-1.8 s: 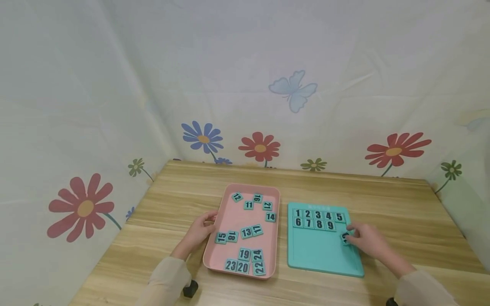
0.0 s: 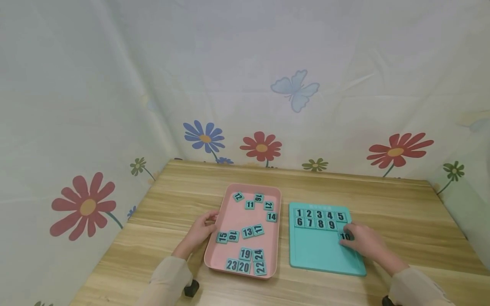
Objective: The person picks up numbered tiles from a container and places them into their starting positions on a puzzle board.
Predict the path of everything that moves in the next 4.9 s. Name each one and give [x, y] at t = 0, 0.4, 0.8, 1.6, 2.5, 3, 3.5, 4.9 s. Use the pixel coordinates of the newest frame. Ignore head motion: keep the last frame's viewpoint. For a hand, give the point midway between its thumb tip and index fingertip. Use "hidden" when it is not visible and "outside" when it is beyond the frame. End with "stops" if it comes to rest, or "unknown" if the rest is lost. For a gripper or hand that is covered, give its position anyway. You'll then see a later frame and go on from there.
teal number tile 10: [345, 237] [345, 232] [343, 227] hidden [342, 226] stops
teal number tile 11: [250, 205] [250, 205] [250, 205] [250, 205] [250, 205] [248, 209] [248, 211] [292, 212]
right hand: [334, 235] [333, 231] [332, 224] [309, 217] [248, 208] [242, 213] [243, 209] [284, 211]

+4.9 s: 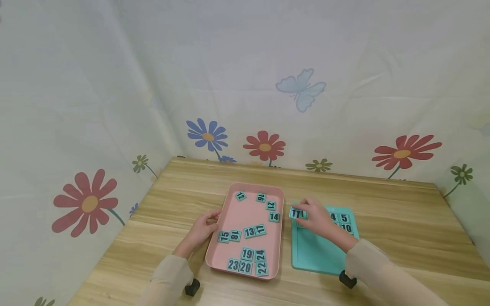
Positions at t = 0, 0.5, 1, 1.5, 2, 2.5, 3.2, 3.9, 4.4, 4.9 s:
teal number tile 11: [296, 213] [304, 231] stops
teal number tile 12: [240, 196] [240, 196] [240, 196] [240, 196] [240, 196] [240, 196] [241, 198] [249, 211] [249, 211] [252, 207]
right hand: [287, 212] [296, 229] [297, 233] [295, 231] [269, 212] [240, 205] [235, 209] [244, 212] [244, 210] [247, 206]

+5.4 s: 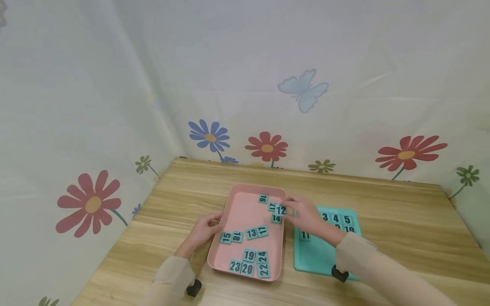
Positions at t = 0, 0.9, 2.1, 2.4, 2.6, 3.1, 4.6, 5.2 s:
teal number tile 12: [281, 210] [317, 233] hidden hidden [317, 236] stops
teal number tile 13: [252, 234] [252, 234] [252, 234] [252, 234] [252, 234] [252, 233] [286, 216] [319, 225]
right hand: [275, 208] [310, 231] [291, 218] [268, 219] [258, 223] [245, 230] [278, 214] [311, 223]

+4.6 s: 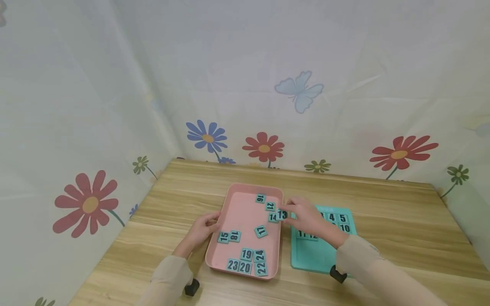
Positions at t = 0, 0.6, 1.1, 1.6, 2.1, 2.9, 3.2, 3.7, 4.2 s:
teal number tile 13: [283, 215] [315, 224] [326, 235] stops
right hand: [275, 213] [307, 221] [318, 233] [316, 234] [309, 214] [273, 211] [266, 215] [267, 216] [263, 214]

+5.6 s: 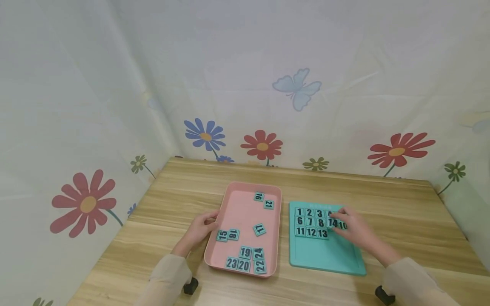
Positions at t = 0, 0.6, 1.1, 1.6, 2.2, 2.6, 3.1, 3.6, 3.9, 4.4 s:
teal number tile 14: [332, 223] [335, 235] stops
right hand: [324, 221] [326, 232] [322, 228] [299, 214] [272, 216] [261, 220] [249, 230] [241, 241] [235, 243] [226, 240]

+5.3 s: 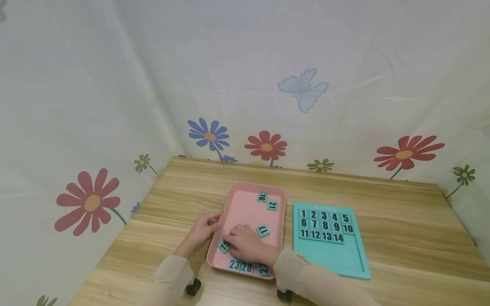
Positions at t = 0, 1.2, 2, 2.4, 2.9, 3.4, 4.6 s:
teal number tile 15: [224, 246] [239, 239] [295, 221] [322, 223] [348, 230] [352, 239] hidden
right hand: [221, 241] [234, 237] [288, 219] [315, 222] [340, 228] [344, 236] [306, 219]

